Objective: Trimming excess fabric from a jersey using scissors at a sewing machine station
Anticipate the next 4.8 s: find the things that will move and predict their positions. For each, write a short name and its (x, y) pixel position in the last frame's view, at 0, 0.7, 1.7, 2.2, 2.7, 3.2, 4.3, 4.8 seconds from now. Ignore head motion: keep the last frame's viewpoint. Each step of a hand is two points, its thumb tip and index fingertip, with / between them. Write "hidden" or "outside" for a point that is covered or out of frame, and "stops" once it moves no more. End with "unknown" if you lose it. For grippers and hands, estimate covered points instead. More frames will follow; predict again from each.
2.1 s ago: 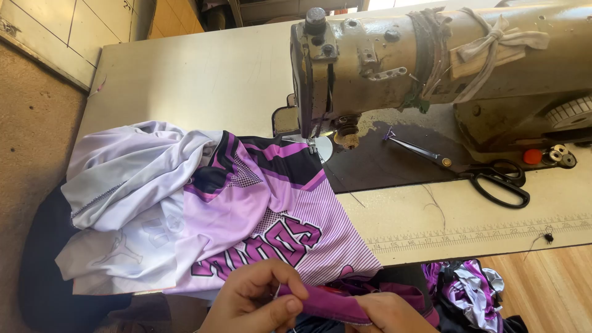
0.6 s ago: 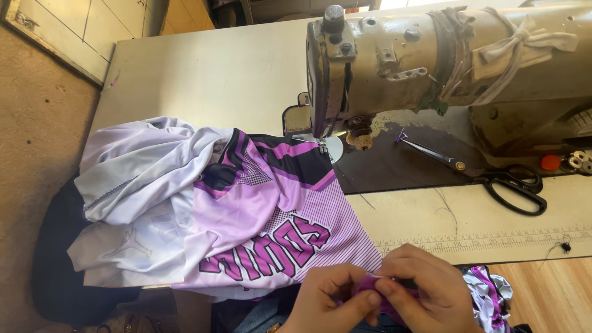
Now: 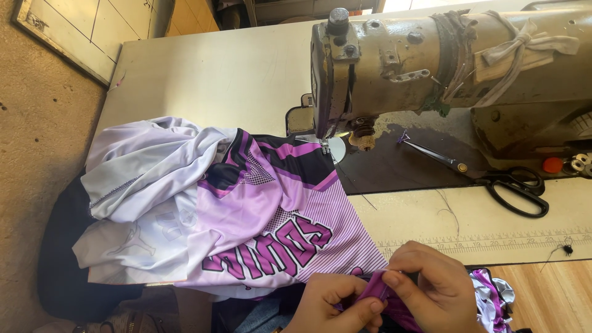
purple and white printed jersey: (235, 209) (235, 209) (235, 209) (235, 209) (216, 194) (214, 195) (214, 190) (215, 190)
purple fabric binding strip: (377, 291) (321, 237) (344, 208) (340, 215) (336, 211) (330, 207) (329, 202) (326, 202)
left hand: (383, 303)/(379, 315) (318, 198)/(320, 199) (313, 133)/(319, 130) (307, 132)/(321, 113) (316, 169)/(320, 151) (306, 175)/(322, 156) (300, 178)/(324, 164) (303, 170)/(320, 157)
right hand: (387, 272)/(388, 275) (330, 322)/(325, 316) (354, 214)/(336, 198) (346, 212)/(334, 188) (338, 193)/(335, 156) (346, 171)/(341, 140) (343, 165)/(341, 141) (340, 160)/(339, 142)

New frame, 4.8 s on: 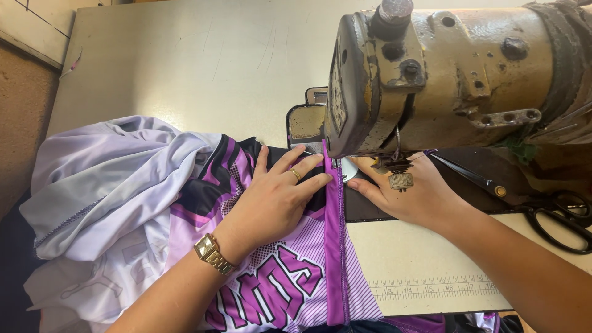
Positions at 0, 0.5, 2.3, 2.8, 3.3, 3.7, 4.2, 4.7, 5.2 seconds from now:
purple and white printed jersey: (196, 222) (192, 223) (190, 224) (202, 233) (200, 242) (201, 233) stops
purple fabric binding strip: (336, 236) (336, 236) (337, 237) (337, 240) (360, 245) (367, 245) (349, 242) (347, 242) (344, 236)
left hand: (308, 193)/(329, 177) (308, 195)/(333, 178) (306, 191)/(330, 177) (325, 248)/(334, 246) (344, 240)/(344, 222) outside/(355, 250) outside/(348, 267) outside/(344, 271) outside/(343, 274)

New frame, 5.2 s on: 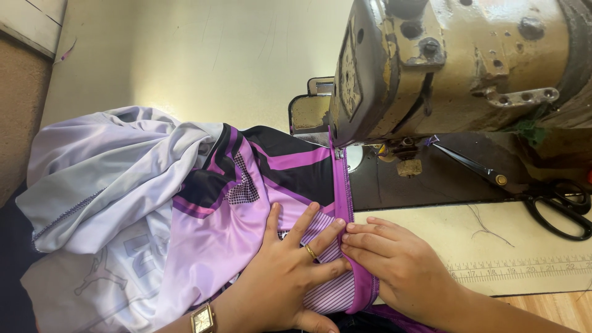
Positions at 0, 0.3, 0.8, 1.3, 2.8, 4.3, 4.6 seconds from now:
purple and white printed jersey: (204, 222) (202, 215) (200, 207) (200, 212) (202, 208) (183, 194) (195, 194)
purple fabric binding strip: (349, 227) (346, 217) (350, 202) (373, 200) (345, 205) (340, 181) (352, 192)
left hand: outside/(347, 265) (333, 314)/(350, 241) (326, 277)/(347, 211) (373, 331)/(355, 231) (339, 297)/(350, 280) (333, 86)/(318, 73) (321, 98)/(309, 80)
right hand: (366, 259)/(341, 247) (369, 238)/(340, 225) (353, 205)/(336, 196) (390, 227)/(379, 208) (374, 291)/(346, 273) (360, 208)/(335, 198) (364, 258)/(359, 228)

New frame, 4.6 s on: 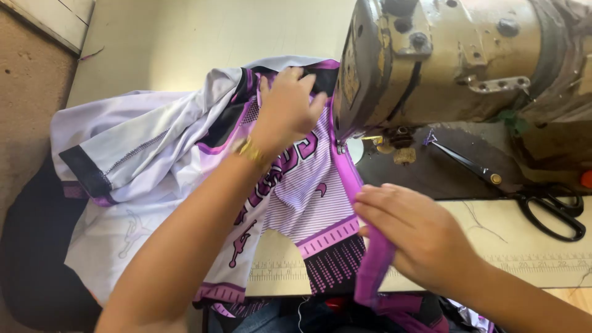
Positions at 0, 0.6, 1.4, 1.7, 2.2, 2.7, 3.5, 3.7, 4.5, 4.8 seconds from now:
purple and white printed jersey: (205, 176) (215, 185) (220, 176) (220, 175) (217, 174) (213, 167) stops
purple fabric binding strip: (350, 176) (348, 185) (347, 195) (345, 194) (343, 191) (342, 179) (344, 185) (350, 179) (344, 185) (345, 186)
right hand: (359, 236)/(355, 209) (382, 261)/(374, 225) (378, 272)/(349, 262) (373, 272)/(347, 260) (363, 280)/(345, 261) (356, 238)/(340, 226) (347, 192)/(339, 184) (381, 216)/(359, 208) (370, 280)/(347, 260) (368, 287)/(345, 265)

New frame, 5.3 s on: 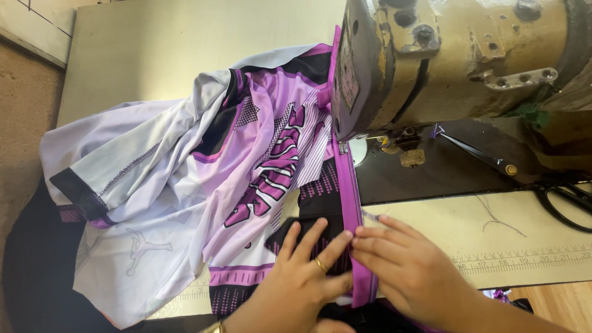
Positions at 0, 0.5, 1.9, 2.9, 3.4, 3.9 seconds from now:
left hand: (351, 332)/(354, 276) (347, 295)/(349, 239) outside/(355, 251) outside/(342, 270) (349, 253)/(343, 211) (341, 195)/(334, 157)
right hand: (370, 270)/(349, 254) (365, 224)/(345, 213) (398, 290)/(374, 261) (381, 293)/(352, 272) (379, 295)/(351, 276) (364, 225)/(345, 213)

